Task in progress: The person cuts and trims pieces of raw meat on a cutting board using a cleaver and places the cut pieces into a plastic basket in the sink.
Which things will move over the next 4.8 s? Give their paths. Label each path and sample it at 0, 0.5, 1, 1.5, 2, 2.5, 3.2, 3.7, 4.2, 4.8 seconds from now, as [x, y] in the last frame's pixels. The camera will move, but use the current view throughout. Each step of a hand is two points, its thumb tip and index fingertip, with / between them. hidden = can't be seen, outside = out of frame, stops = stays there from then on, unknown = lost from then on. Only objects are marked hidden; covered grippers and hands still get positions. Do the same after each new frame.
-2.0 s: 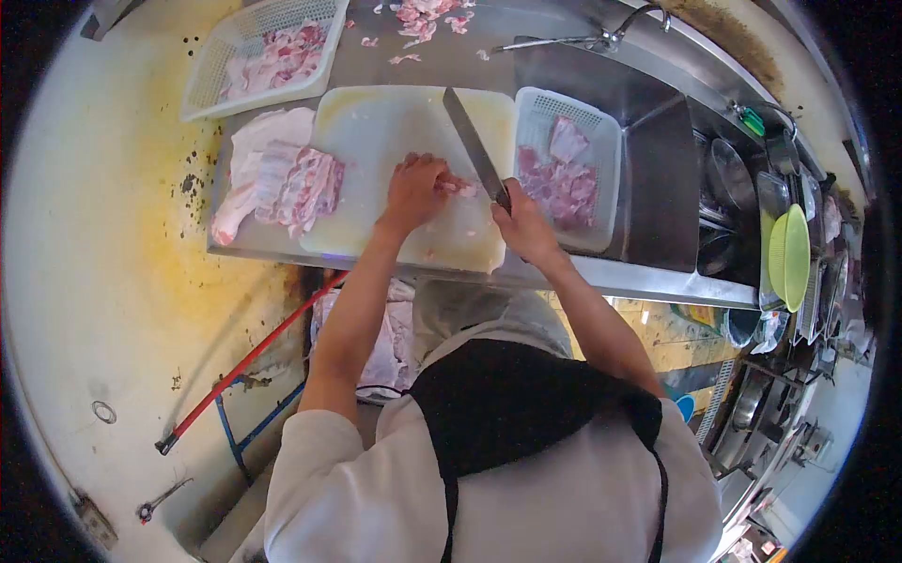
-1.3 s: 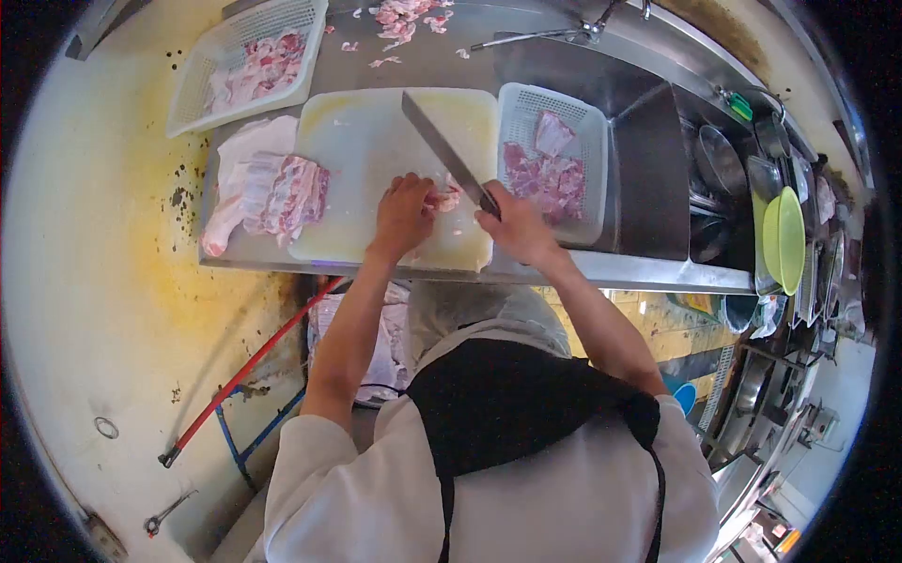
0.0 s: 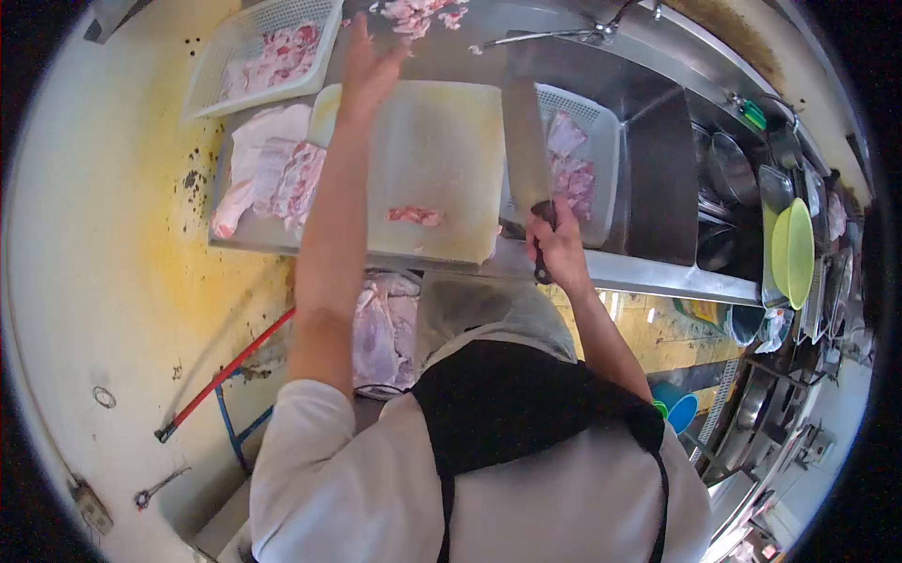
cleaver: [528, 162] [490, 170] [439, 151] [425, 161] [529, 154] [624, 200] [680, 223] [637, 188] [524, 175] [477, 188]
honing steel rod: [536, 37] [536, 37] [536, 37] [536, 37] [536, 37] [536, 37] [551, 36] [543, 56] [531, 142] [480, 150]
small strip of meat: [414, 215] [454, 170] [430, 172] [409, 188] [441, 185] [481, 174] hidden hidden hidden hidden
left hand: [402, 42]/[397, 35] [446, 194]/[451, 176] [431, 198]/[432, 187] [419, 203]/[418, 188] [439, 194]/[437, 187] [447, 186]/[452, 180] [518, 55]/[514, 32] [526, 82]/[517, 81] [500, 218]/[493, 213] [444, 228]/[441, 228]
right hand: [530, 218]/[532, 212] [502, 234]/[511, 221] [465, 209]/[475, 190] [445, 220]/[457, 201] [536, 213]/[542, 206] [610, 250]/[611, 250] [625, 246]/[627, 256] [617, 238]/[625, 243] [555, 215]/[567, 199] [528, 222]/[529, 201]

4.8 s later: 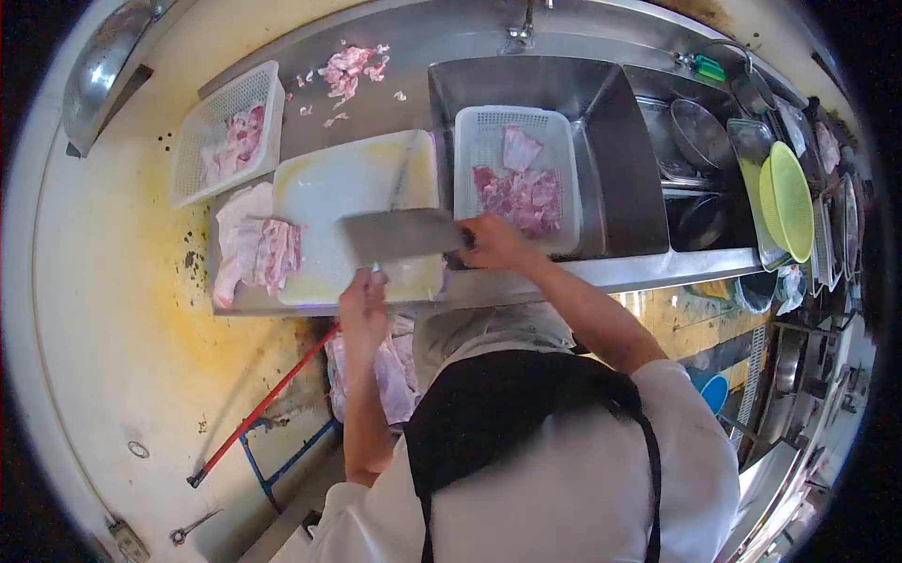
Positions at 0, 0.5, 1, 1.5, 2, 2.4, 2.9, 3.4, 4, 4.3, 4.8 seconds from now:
cleaver: [406, 234] [465, 200] [420, 202] [454, 191] [461, 150] [499, 157] [484, 175] [535, 156] [562, 225] [457, 228] [440, 237]
honing steel rod: [395, 201] [349, 200] [381, 196] [399, 203] [399, 206] [374, 166] [363, 152] [389, 82] [469, 48] [463, 51] [463, 51]
left hand: [373, 279]/[374, 278] [341, 275]/[346, 281] [363, 270]/[368, 276] [369, 268]/[367, 273] [374, 251]/[371, 252] [347, 239]/[349, 239] [335, 225]/[335, 225] [351, 121]/[348, 126] [430, 52]/[429, 47] [300, 147]/[297, 142] [250, 244]/[251, 244]
right hand: [459, 254]/[459, 233] [491, 238]/[494, 226] [468, 248]/[468, 225] [502, 212]/[508, 201] [484, 191]/[498, 186] [514, 207]/[524, 192] [506, 219]/[510, 197] [546, 205]/[560, 197] [553, 278]/[561, 281] [491, 275]/[503, 263] [477, 283]/[486, 265]

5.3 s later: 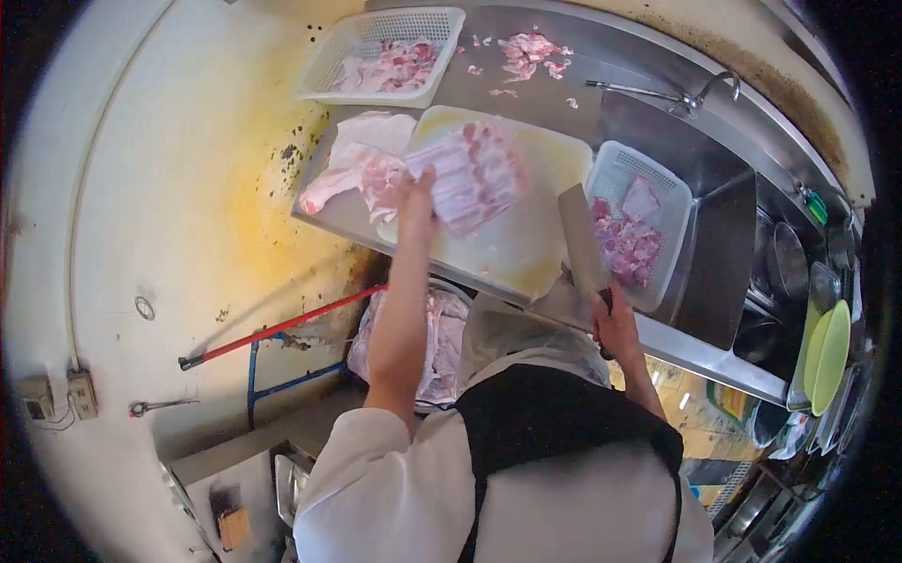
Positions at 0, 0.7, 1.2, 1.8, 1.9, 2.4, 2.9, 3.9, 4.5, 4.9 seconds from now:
cleaver: [585, 246] [532, 198] [499, 151] [503, 166] [510, 176] [554, 254] [673, 265] [629, 239] [604, 183] [594, 184]
slab of pork ribs: [468, 176] [510, 195] [517, 208] [526, 211] [523, 213] [501, 248] [555, 219] [632, 196] stops
chunk of red pork: hidden hidden hidden hidden hidden [531, 178] [534, 180] [539, 185] [562, 181] [558, 181]
left hand: [429, 165]/[427, 159] [500, 201]/[502, 166] [498, 191]/[501, 173] [499, 194]/[500, 173] [500, 192]/[497, 172] [474, 216]/[471, 198] [562, 189]/[568, 164] [505, 185]/[504, 183] [556, 193]/[560, 179] [550, 194]/[558, 180]
right hand: [591, 301]/[597, 292] [550, 255]/[562, 245] [515, 197]/[529, 184] [520, 217]/[531, 203] [528, 229]/[541, 216] [569, 313]/[585, 303] [666, 321]/[671, 324] [628, 285]/[623, 288] [600, 214]/[597, 221] [591, 217]/[588, 221]

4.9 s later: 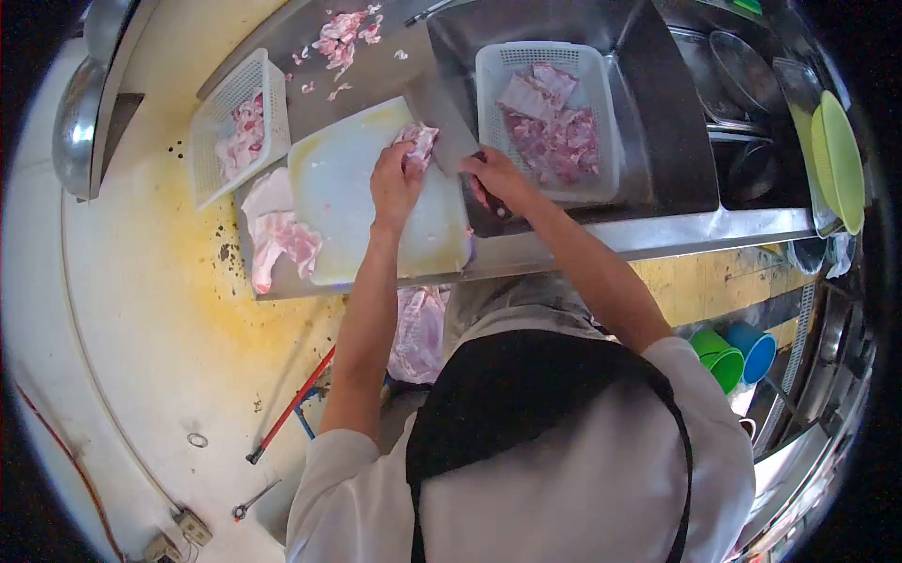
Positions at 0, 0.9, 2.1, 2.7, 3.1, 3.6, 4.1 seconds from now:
cleaver: [445, 129] [460, 150] [420, 224] [373, 209] [356, 208] [374, 244] [393, 264]
chunk of red pork: [416, 146] [409, 163] [373, 194] [356, 212] [355, 219] [352, 227] [350, 226]
left hand: [413, 166]/[411, 148] [405, 146]/[394, 146] [343, 195]/[348, 189] [328, 218]/[329, 207] [323, 232]/[321, 217] [317, 249]/[318, 237] [312, 255]/[314, 250]
right hand: [461, 164]/[465, 167] [481, 197]/[480, 194] [452, 270]/[457, 254] [406, 261]/[413, 244] [384, 262]/[395, 245] [404, 302]/[413, 283] [428, 310]/[436, 290]

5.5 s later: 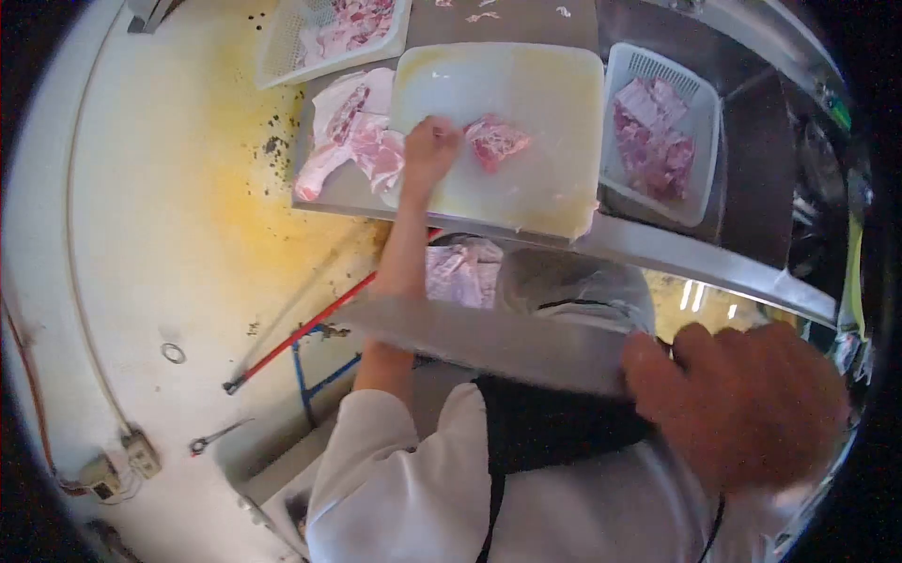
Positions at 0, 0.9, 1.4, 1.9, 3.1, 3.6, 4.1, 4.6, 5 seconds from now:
cleaver: [500, 345] [642, 123] [576, 124] [577, 167] [565, 195] [646, 176] [662, 182] [650, 159] [602, 129]
chunk of red pork: [496, 142] [544, 110] [540, 130] [542, 115] [542, 119] [542, 119] [545, 128] [559, 100] [554, 91]
pale fat trimming: hidden hidden hidden hidden [486, 131] [351, 33] hidden hidden hidden
left hand: [458, 134]/[448, 128] [528, 92]/[522, 104] [529, 127]/[515, 128] [516, 123]/[512, 129] [471, 124]/[478, 129] [362, 32]/[368, 34] [553, 104]/[548, 103] [519, 114]/[514, 112] [547, 117]/[541, 114]
right hand: [666, 391]/[672, 358] [661, 187]/[663, 180] [597, 181]/[594, 177] [605, 220]/[602, 213] [607, 246]/[602, 228] [659, 242]/[658, 236] [668, 246]/[666, 244] [659, 223]/[654, 216] [615, 188]/[612, 184]

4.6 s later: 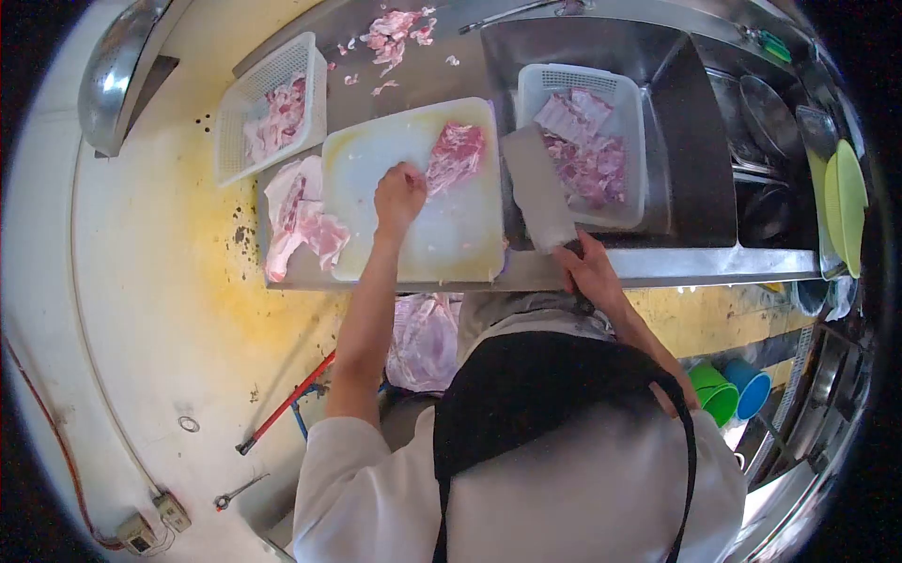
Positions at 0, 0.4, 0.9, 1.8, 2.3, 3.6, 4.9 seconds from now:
cleaver: [540, 191] [486, 178] [487, 199] [453, 170] [448, 187] [550, 214] [400, 178]
chunk of red pork: [454, 156] [446, 150] [458, 150] [462, 145] [461, 149] [458, 159] [401, 173]
left hand: [421, 180]/[417, 179] [445, 176]/[440, 174] [435, 180]/[433, 182] [431, 186]/[427, 185] [411, 198]/[412, 199] [456, 137]/[451, 130] [386, 170]/[381, 157]
right hand: [558, 250]/[557, 243] [508, 230]/[509, 224] [510, 249]/[513, 244] [474, 219]/[477, 211] [477, 235]/[482, 228] [573, 285]/[582, 269] [438, 217]/[442, 200]

